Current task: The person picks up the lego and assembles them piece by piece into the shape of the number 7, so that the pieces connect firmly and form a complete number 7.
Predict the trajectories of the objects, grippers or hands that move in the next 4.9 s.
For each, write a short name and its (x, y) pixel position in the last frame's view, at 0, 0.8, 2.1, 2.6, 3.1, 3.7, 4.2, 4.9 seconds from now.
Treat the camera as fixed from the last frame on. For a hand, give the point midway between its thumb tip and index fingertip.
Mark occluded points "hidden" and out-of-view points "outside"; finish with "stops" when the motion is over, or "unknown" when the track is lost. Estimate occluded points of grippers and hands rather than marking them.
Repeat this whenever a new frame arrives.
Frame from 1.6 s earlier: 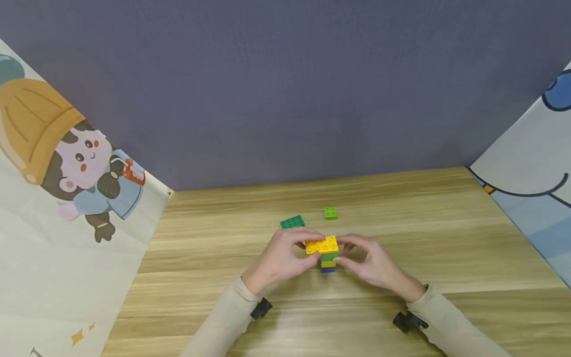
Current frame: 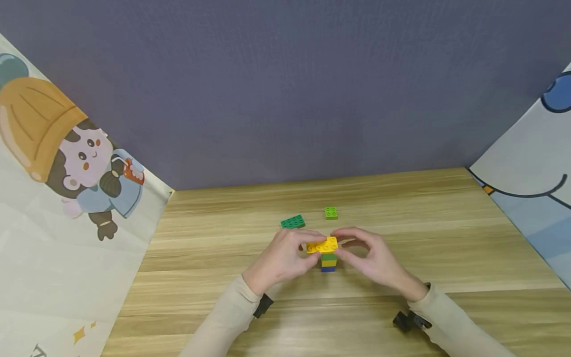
left hand: (327, 250) (327, 249) (292, 241) (291, 240) (290, 241) (290, 241) (293, 241) (297, 242)

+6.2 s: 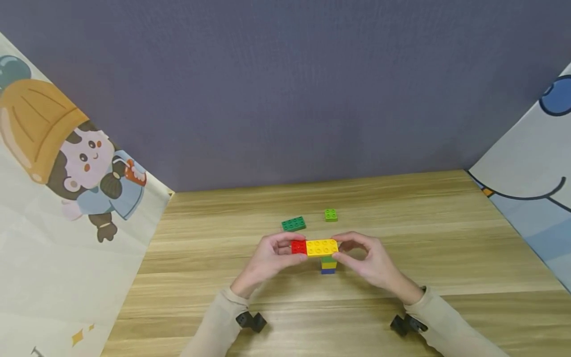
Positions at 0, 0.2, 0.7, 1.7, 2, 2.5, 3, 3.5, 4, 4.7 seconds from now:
right hand: (336, 250) (336, 251) (336, 251) (338, 247) (338, 237) (327, 229) (315, 222) (307, 222) stops

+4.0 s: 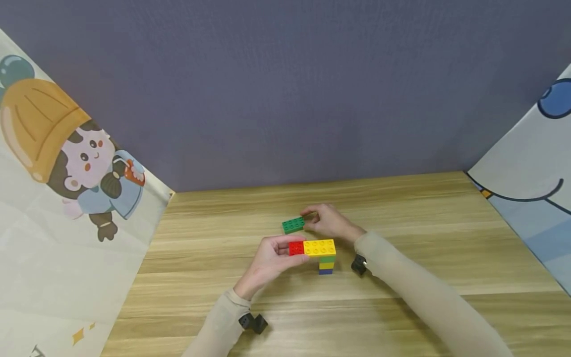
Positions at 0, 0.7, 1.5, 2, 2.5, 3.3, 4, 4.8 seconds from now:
long dark green lego brick: (294, 225) (294, 226) (298, 217) (303, 215) (309, 218) (310, 230) (308, 242) (308, 244)
right hand: (304, 222) (303, 224) (308, 217) (314, 216) (322, 219) (325, 232) (321, 245) (321, 248)

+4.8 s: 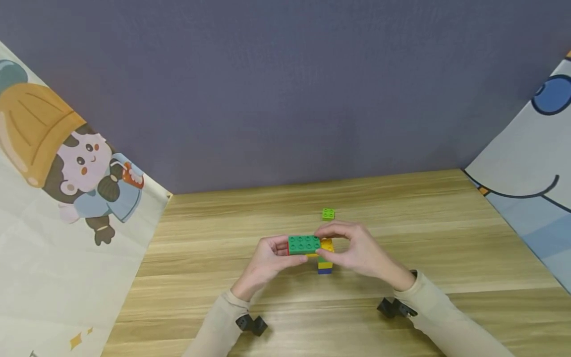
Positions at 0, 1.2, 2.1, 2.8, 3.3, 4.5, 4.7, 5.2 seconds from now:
left hand: (308, 253) (308, 252) (312, 256) (307, 246) (308, 248) (316, 246) (318, 247) (323, 249)
right hand: (318, 248) (318, 250) (319, 253) (319, 254) (318, 253) (329, 252) stops

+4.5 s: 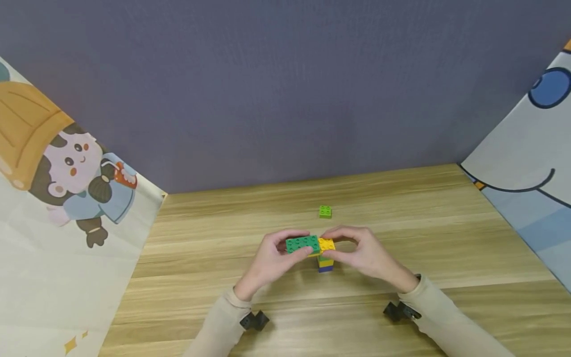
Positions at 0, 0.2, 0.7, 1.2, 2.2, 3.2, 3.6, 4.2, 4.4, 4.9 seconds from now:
right hand: (325, 250) (325, 250) (325, 250) (325, 250) (333, 221) (332, 210) stops

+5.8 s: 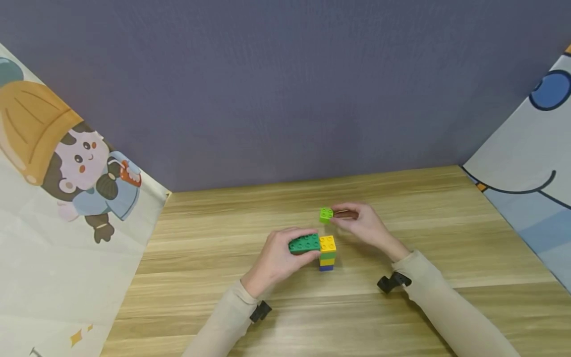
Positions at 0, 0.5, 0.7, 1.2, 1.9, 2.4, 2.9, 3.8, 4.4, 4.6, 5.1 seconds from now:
small lime green lego brick: (327, 214) (326, 217) (327, 217) (329, 221) (329, 230) (328, 239) stops
left hand: (323, 245) (322, 245) (322, 245) (322, 244) (323, 244) (322, 245) (323, 245) (316, 246) (307, 252) stops
right hand: (334, 217) (334, 218) (335, 219) (337, 222) (337, 230) (335, 240) (332, 245) (333, 246) (333, 246) (334, 245) (335, 256)

